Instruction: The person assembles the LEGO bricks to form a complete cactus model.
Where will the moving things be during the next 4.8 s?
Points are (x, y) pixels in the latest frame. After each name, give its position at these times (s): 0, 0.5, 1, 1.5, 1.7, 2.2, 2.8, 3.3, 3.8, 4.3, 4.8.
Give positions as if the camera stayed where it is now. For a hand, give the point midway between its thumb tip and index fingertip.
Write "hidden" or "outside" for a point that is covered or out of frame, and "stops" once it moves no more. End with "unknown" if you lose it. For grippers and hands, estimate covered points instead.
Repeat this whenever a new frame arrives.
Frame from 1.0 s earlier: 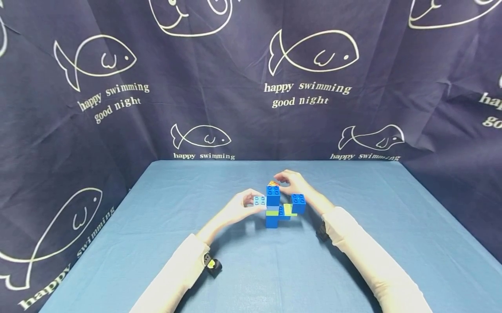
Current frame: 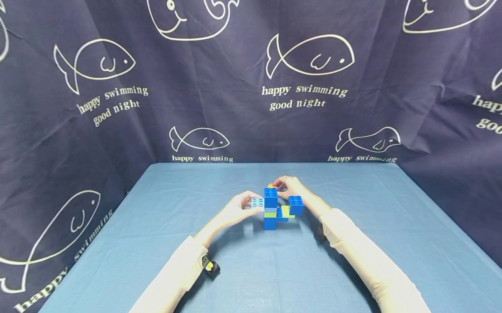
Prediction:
yellow-orange LEGO brick: (271, 186) (275, 187) (276, 189) (277, 189) (279, 188) (281, 188) (281, 182) (280, 179) (281, 175) (279, 176) (275, 180)
right hand: (280, 190) (280, 189) (281, 192) (281, 191) (283, 190) (285, 188) (285, 182) (285, 178) (285, 174) (283, 174) (279, 179)

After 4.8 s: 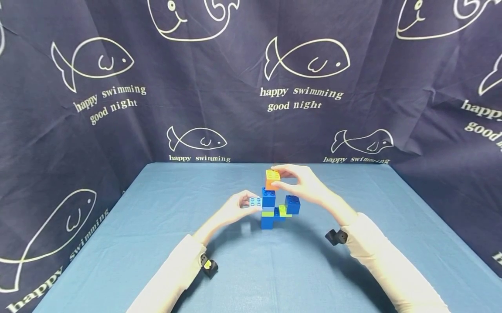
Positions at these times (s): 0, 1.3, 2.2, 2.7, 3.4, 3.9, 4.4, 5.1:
right hand: (277, 178) (275, 184) (275, 184) (274, 185) (273, 187) stops

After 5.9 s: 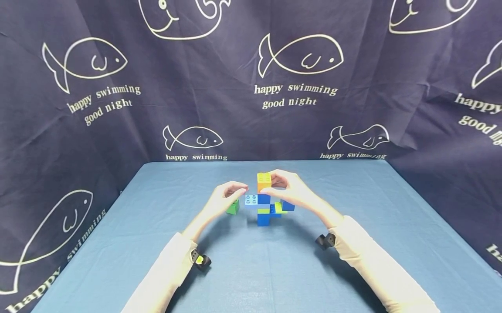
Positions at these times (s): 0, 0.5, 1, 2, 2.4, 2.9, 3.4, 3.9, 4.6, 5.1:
green LEGO brick: (233, 208) (233, 208) (233, 208) (233, 205) (235, 205) (237, 199) (236, 192) (238, 190) (243, 193) (244, 194)
left hand: (251, 190) (243, 190) (241, 195) (238, 204) (240, 203) (243, 196) (241, 189) (243, 188) (248, 191) (251, 191)

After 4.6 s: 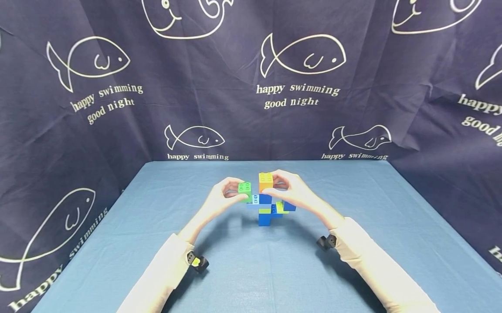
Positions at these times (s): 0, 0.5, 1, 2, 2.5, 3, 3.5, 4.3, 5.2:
yellow-orange LEGO brick: (266, 182) (266, 183) (266, 182) (265, 181) (265, 176) (265, 173) (264, 169) (263, 168) (263, 174)
green LEGO brick: (245, 192) (246, 193) (246, 194) (246, 192) (246, 188) (246, 185) (245, 183) (246, 181) (247, 186)
right hand: (269, 187) (269, 188) (269, 188) (270, 186) (281, 188) (290, 194) (290, 195) (289, 193) (290, 198)

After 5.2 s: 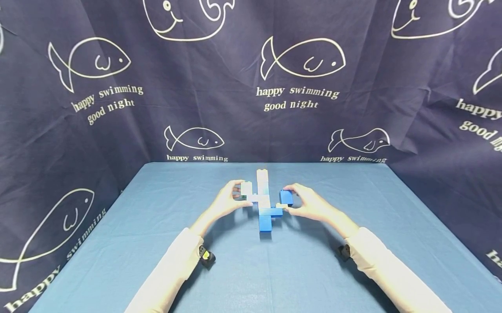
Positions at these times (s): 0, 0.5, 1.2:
yellow-orange LEGO brick: (262, 176) (263, 181) (262, 186)

